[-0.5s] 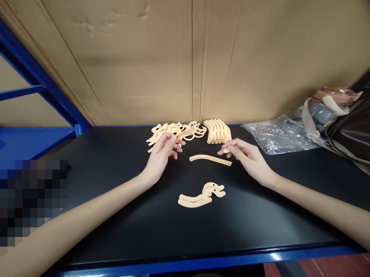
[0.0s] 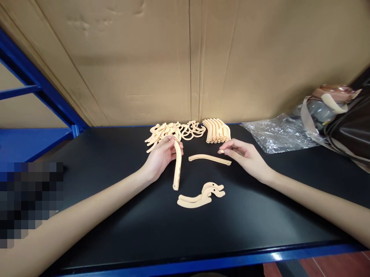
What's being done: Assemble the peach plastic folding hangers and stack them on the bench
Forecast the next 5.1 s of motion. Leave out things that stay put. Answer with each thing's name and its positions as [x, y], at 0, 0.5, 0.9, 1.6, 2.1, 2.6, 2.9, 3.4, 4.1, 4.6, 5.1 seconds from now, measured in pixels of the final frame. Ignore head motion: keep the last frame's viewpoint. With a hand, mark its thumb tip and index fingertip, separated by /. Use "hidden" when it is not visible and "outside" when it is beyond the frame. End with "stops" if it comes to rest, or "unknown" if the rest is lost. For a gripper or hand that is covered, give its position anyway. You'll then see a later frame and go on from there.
peach curved hanger arm: [179, 162] [172, 168] [184, 162] [176, 158] [184, 159] [186, 164] [188, 168] [192, 168] stops
peach hanger hook: [222, 152] [223, 148] [222, 150] [222, 149] [221, 148] [220, 151] [221, 153] [219, 153] [219, 154] [226, 152] [232, 157]
left hand: [178, 141]/[177, 142] [187, 147]/[188, 151] [194, 162]/[194, 155] [187, 171]/[201, 160] [194, 160]/[200, 148] [196, 168]/[202, 165] [200, 174]/[208, 171] [204, 175]/[210, 169] stops
right hand: [224, 150]/[221, 151] [222, 155]/[220, 147] [222, 155]/[218, 146] [222, 155]/[216, 139] [222, 156]/[217, 139] [221, 162]/[216, 146] [221, 161]/[215, 150] [221, 167]/[213, 153] [220, 167]/[212, 154] [219, 170]/[217, 168] [219, 170]/[217, 169]

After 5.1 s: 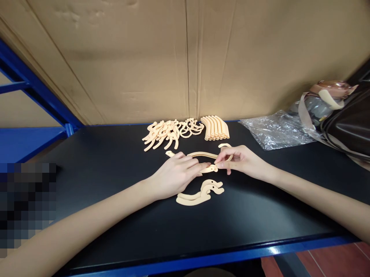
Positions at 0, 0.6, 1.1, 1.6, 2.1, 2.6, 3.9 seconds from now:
peach curved hanger arm: [191, 167] [191, 167] [190, 168] [185, 161] [169, 170] [167, 173] [170, 178]
peach curved hanger arm: [208, 155] [208, 155] [208, 155] [208, 155] [208, 154] [211, 162] [214, 165]
peach hanger hook: [231, 154] [231, 155] [229, 155] [201, 132] [185, 135] [187, 138] [196, 143]
left hand: [202, 173]/[208, 167] [202, 174]/[209, 165] [202, 174]/[207, 167] [191, 162]/[196, 149] [188, 149]/[184, 152] [188, 151]/[193, 151] [196, 160]/[202, 155]
right hand: [217, 167]/[216, 166] [217, 167]/[218, 168] [216, 169]/[217, 169] [241, 140]/[228, 137] [218, 159]/[212, 155] [222, 154]/[214, 155] [216, 169]/[216, 168]

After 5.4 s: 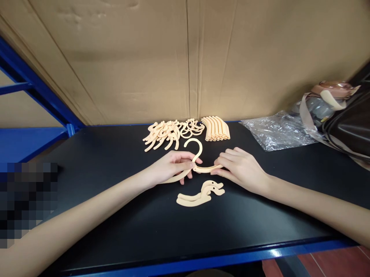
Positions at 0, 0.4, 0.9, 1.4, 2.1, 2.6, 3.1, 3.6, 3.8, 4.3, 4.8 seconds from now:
peach curved hanger arm: [175, 178] [175, 176] [175, 175] [177, 176] [169, 173] [171, 172] [199, 171] [212, 170] stops
peach curved hanger arm: [215, 167] [216, 168] [216, 169] [216, 167] [218, 162] [211, 156] [222, 146] [215, 148] [213, 152] stops
peach hanger hook: [200, 146] [202, 143] [203, 143] [203, 145] [210, 153] [206, 154] [220, 144] [213, 153] [213, 158] stops
left hand: [199, 164]/[203, 166] [197, 163]/[205, 160] [197, 162]/[205, 157] [199, 163]/[206, 162] [203, 177]/[188, 179] [205, 178]/[187, 183] [203, 175]/[195, 173] [200, 169]/[202, 167] [198, 168]/[202, 165] [198, 168]/[202, 168] [205, 180]/[207, 173]
right hand: [211, 171]/[219, 169] [212, 173]/[221, 172] [213, 172]/[223, 173] [212, 171]/[222, 169] [211, 172]/[213, 149] [214, 172]/[207, 159] [221, 153]/[223, 154] [225, 153]/[219, 156] [223, 153]/[221, 158] [223, 154]/[222, 157] [221, 166]/[218, 164]

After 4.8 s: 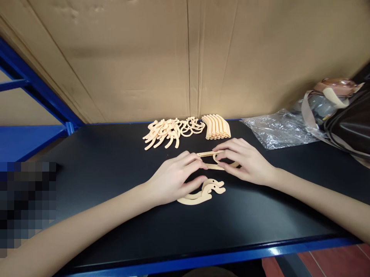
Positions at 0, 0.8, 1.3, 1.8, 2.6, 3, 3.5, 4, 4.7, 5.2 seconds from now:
peach hanger end clip: [201, 192] [207, 183] [199, 175] [197, 176] [197, 179] [197, 179] [201, 171] [189, 159] [189, 163] [190, 164]
left hand: [205, 179]/[207, 171] [208, 188]/[204, 187] [197, 168]/[193, 178] [206, 180]/[191, 183] [203, 185]/[194, 180] [201, 184]/[194, 180] [205, 176]/[197, 176] [189, 159]/[184, 169] [204, 168]/[185, 172] [203, 170]/[187, 174]
right hand: [221, 164]/[218, 163] [223, 177]/[219, 177] [219, 175]/[215, 169] [220, 174]/[217, 171] [219, 176]/[217, 175] [219, 175]/[217, 174] [219, 172]/[215, 169] [219, 173]/[212, 168] stops

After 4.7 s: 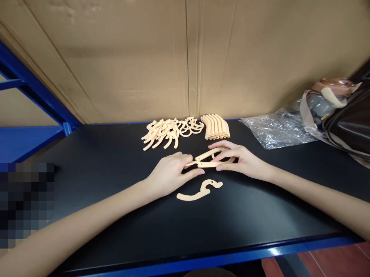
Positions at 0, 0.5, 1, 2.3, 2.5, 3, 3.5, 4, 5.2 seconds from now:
peach hanger end clip: [188, 164] [189, 165] [191, 166] [192, 166] [192, 166] [192, 167] [192, 169] [192, 171] [180, 163]
left hand: [203, 168]/[184, 173] [203, 170]/[186, 174] [202, 171]/[187, 175] [203, 171]/[190, 176] [203, 171]/[189, 176] [202, 172]/[187, 177] [203, 173]/[188, 175] [202, 174]/[187, 172] [196, 172]/[191, 174]
right hand: [219, 170]/[212, 164] [219, 172]/[211, 166] [216, 173]/[213, 170] [215, 174]/[214, 173] [215, 174]/[214, 173] [215, 175]/[215, 173] [215, 174]/[214, 174] [215, 175]/[214, 175] [218, 162]/[218, 161]

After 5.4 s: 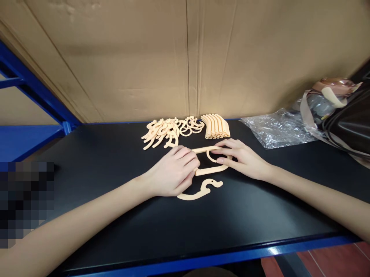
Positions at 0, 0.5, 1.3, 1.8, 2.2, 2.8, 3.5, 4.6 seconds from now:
peach curved hanger arm: [211, 170] [212, 164] [205, 167] [196, 173] [182, 155] [173, 152] [174, 152] [170, 153]
peach curved hanger arm: [209, 148] [218, 134] [211, 141] [208, 156] [191, 168] [190, 173] [185, 175] [187, 172]
peach hanger hook: [208, 155] [214, 137] [207, 145] [201, 157] [190, 158] [185, 160] [182, 161] hidden
peach hanger end clip: [180, 158] [201, 155] [194, 157] [194, 152] [192, 151] [186, 149] [189, 152] [189, 149]
peach hanger end clip: [202, 192] [202, 192] [202, 192] [202, 192] [202, 192] [204, 191] [230, 175] [225, 161]
left hand: [193, 172]/[194, 172] [186, 161]/[196, 167] [193, 163]/[196, 160] [195, 159]/[194, 153] [188, 157]/[194, 152] [177, 154]/[187, 149] [174, 155]/[188, 155] [199, 176]/[198, 175]
right hand: [218, 161]/[211, 155] [225, 144]/[218, 139] [227, 155]/[216, 157] [216, 167]/[204, 163] [211, 170]/[203, 163] [216, 186]/[209, 179] [218, 174]/[223, 169] [218, 163]/[217, 164]

